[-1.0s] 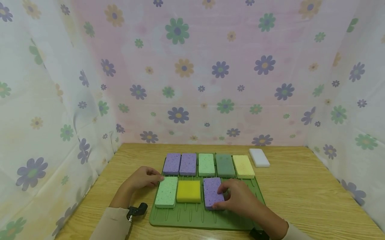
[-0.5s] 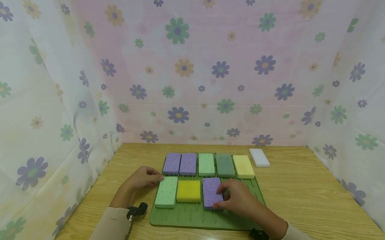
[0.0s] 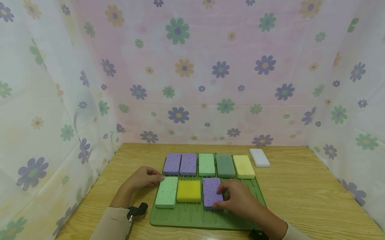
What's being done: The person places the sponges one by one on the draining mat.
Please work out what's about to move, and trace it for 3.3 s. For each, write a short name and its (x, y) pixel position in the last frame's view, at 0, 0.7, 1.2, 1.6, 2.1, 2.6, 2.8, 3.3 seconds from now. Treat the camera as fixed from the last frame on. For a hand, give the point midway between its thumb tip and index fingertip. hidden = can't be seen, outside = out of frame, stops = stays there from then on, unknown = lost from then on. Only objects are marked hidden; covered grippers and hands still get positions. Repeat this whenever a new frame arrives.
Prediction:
right hand: (218, 202) (218, 202) (236, 174) (256, 158) (260, 160) (263, 160) (263, 161) unknown

